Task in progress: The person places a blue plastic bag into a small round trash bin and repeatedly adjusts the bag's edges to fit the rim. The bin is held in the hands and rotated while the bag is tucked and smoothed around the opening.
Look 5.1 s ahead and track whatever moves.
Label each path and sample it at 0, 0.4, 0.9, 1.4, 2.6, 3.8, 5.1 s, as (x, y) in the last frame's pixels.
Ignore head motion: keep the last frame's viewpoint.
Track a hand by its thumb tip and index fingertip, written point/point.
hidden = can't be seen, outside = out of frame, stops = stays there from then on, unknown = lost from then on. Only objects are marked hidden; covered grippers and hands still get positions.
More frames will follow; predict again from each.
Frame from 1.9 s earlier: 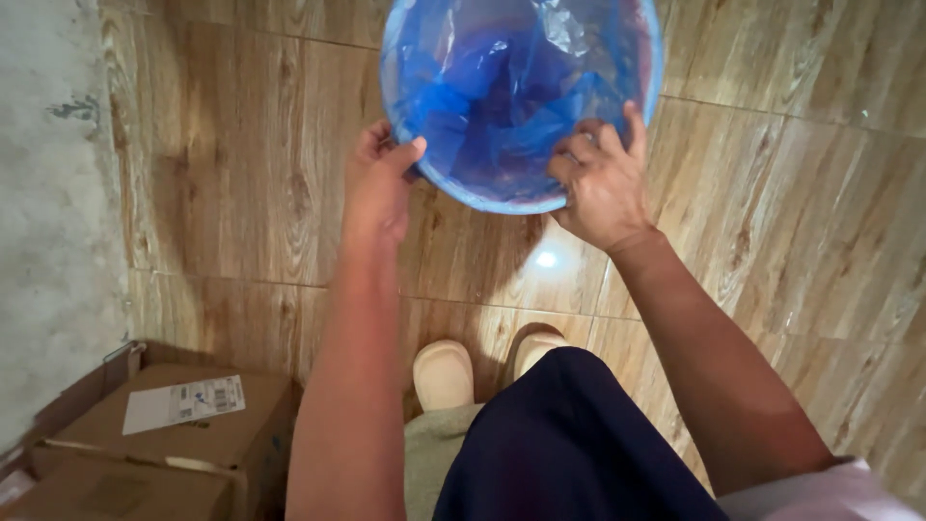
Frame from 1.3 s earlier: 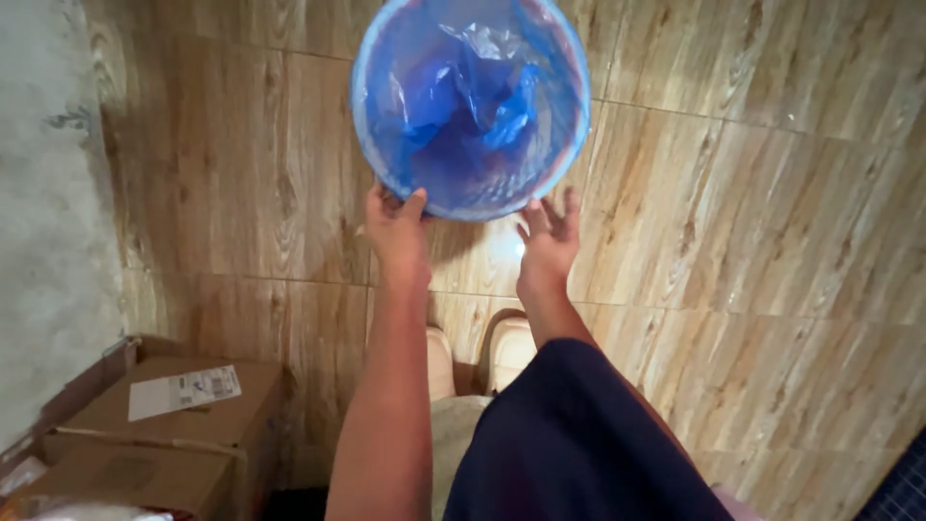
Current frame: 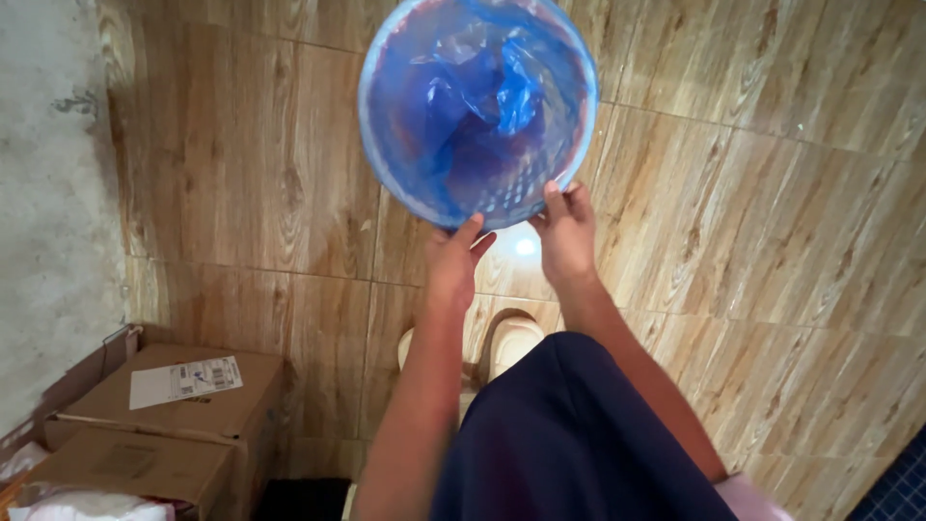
blue plastic bag: (477, 101) (469, 102) (473, 100) (473, 95) (477, 102) (482, 108) (464, 121)
left hand: (476, 218)/(465, 202) (450, 209)/(447, 197) (470, 206)/(472, 199) (455, 198)/(450, 205) (486, 200)/(491, 195) (459, 196)/(447, 189) (454, 206)/(448, 197)
right hand: (552, 186)/(551, 185) (558, 168)/(557, 167) (526, 196)/(521, 199) (556, 166)/(559, 172) (561, 175)/(552, 172) (555, 186)/(545, 187) (532, 197)/(546, 179)

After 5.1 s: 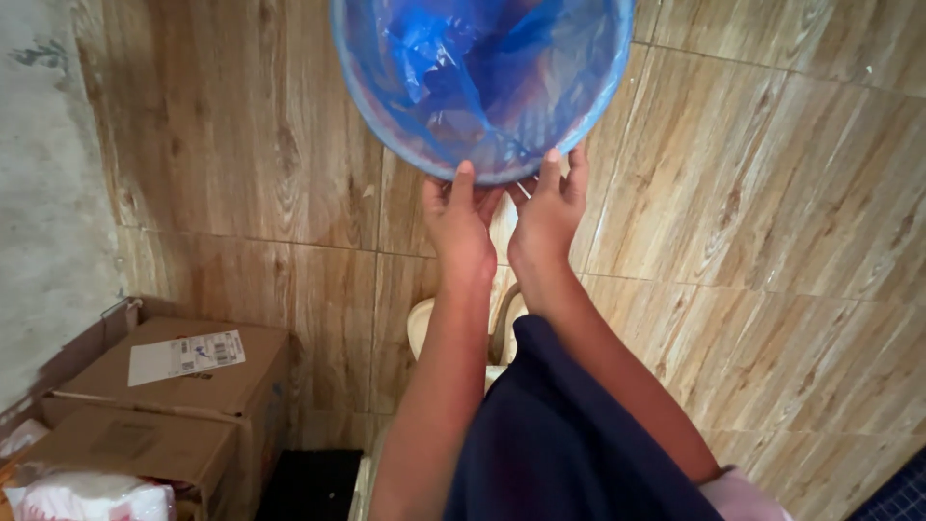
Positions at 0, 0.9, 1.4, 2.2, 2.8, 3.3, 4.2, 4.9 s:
small round trash bin: (482, 64) (458, 69) (458, 72) (451, 58) (440, 67) (437, 69) (417, 64) (401, 82)
blue plastic bag: (475, 64) (456, 70) (455, 72) (448, 61) (437, 72) (437, 75) (421, 68) (407, 82)
left hand: (464, 167)/(457, 157) (429, 172)/(414, 161) (431, 169)/(407, 159) (446, 156)/(429, 147) (437, 155)/(425, 138) (476, 162)/(466, 147) (447, 154)/(449, 141) (432, 163)/(431, 155)
right hand: (555, 155)/(570, 134) (588, 82)/(589, 51) (592, 87)/(579, 77) (548, 113)/(541, 119) (550, 98)/(544, 108) (526, 140)/(521, 145) (521, 131)/(522, 120) (532, 109)/(539, 106)

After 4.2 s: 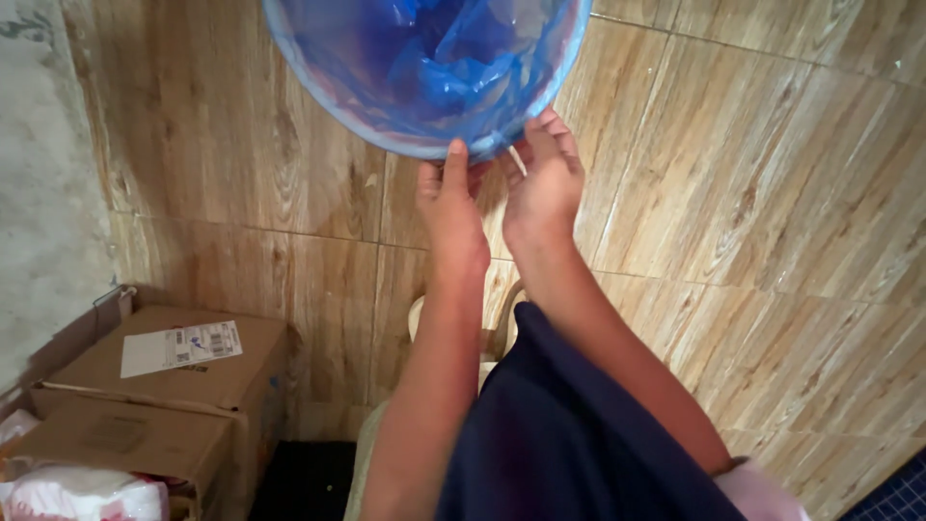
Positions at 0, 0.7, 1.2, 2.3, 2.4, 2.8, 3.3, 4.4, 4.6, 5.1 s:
small round trash bin: (427, 48) (410, 67) (412, 77) (441, 77) (441, 77) (434, 75) (446, 81) (451, 77) (457, 73) (466, 51)
blue plastic bag: (431, 52) (415, 67) (416, 75) (438, 76) (439, 75) (433, 74) (443, 81) (449, 80) (456, 76) (465, 54)
left hand: (456, 145)/(458, 132) (440, 155)/(439, 146) (437, 166)/(434, 161) (417, 165)/(421, 159) (423, 165)/(427, 157) (430, 166)/(412, 163) (435, 166)/(433, 160) (433, 152)/(426, 150) (445, 135)/(452, 135) (477, 130)/(475, 122)
right hand: (536, 122)/(537, 110) (548, 100)/(556, 96) (550, 99)/(546, 109) (581, 82)/(572, 91) (560, 111)/(554, 107) (559, 96)/(569, 69) (536, 133)/(557, 116) (539, 105)/(549, 93) (557, 78)/(567, 69) (525, 109)/(548, 95)

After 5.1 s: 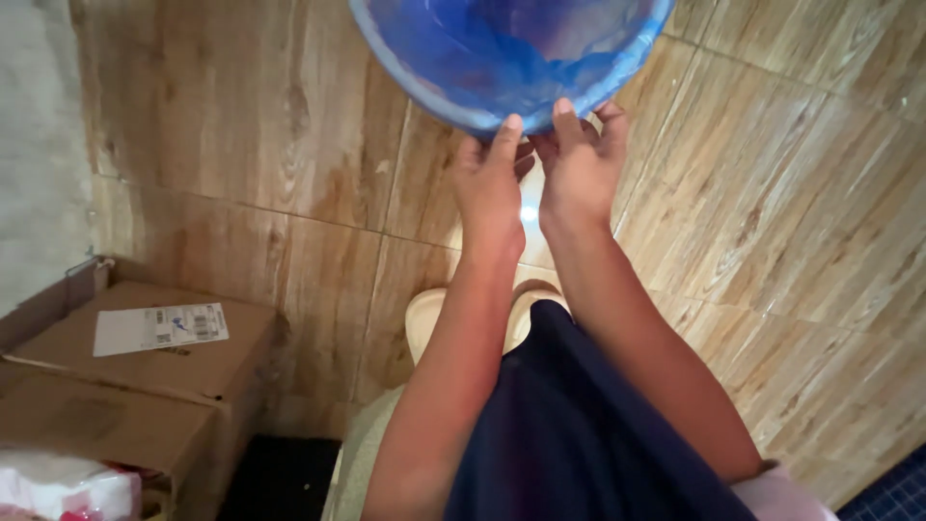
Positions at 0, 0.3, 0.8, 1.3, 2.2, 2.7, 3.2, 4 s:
small round trash bin: (509, 38) (506, 1) outside outside (479, 14) (502, 12) (515, 11) (492, 9)
blue plastic bag: (508, 41) outside outside outside (475, 5) (491, 6) (505, 2) (486, 5)
left hand: (513, 121)/(508, 113) (480, 105)/(467, 108) (496, 124)/(485, 110) (463, 112)/(452, 107) (435, 137)/(401, 129) (422, 142)/(424, 126) (440, 144)/(440, 125) (469, 151)/(451, 136)
right hand: (565, 104)/(587, 93) (595, 86)/(609, 73) (565, 110)/(569, 110) (619, 48)/(623, 42) (618, 33)/outside (451, 137)/(442, 129) (449, 88)/(438, 86) (587, 92)/(629, 43)

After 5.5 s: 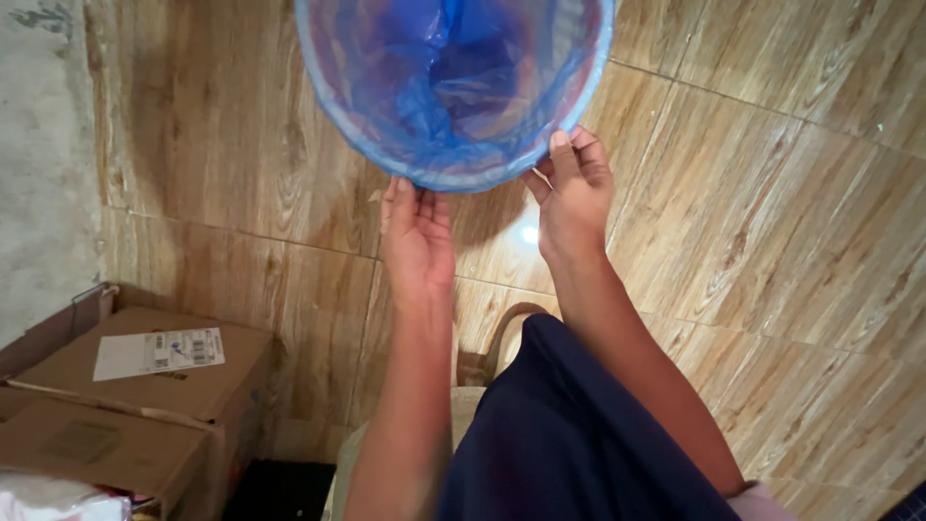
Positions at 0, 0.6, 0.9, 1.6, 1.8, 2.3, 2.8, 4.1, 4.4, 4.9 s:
small round trash bin: (454, 67) (449, 72) (448, 75) (444, 81) (442, 84) (444, 67) (446, 59) (443, 62) (436, 34) (437, 26)
blue plastic bag: (450, 67) (445, 75) (444, 77) (440, 83) (438, 86) (441, 70) (446, 62) (443, 62) (436, 34) (437, 28)
left hand: (403, 184)/(402, 170) (406, 171)/(410, 159) (415, 176)/(420, 156) (421, 171)/(431, 155) (415, 159)/(421, 150) (430, 171)/(425, 161) (463, 182)/(465, 164) (451, 177)/(442, 171) (422, 172)/(418, 169) (425, 171)/(416, 163)
right hand: (559, 135)/(557, 127) (552, 130)/(549, 128) (556, 127)/(551, 126) (547, 126)/(542, 124) (546, 125)/(542, 124) (518, 148)/(508, 146) (536, 156)/(542, 155) (544, 143)/(562, 114) (555, 121)/(568, 86) (527, 146)/(557, 113)

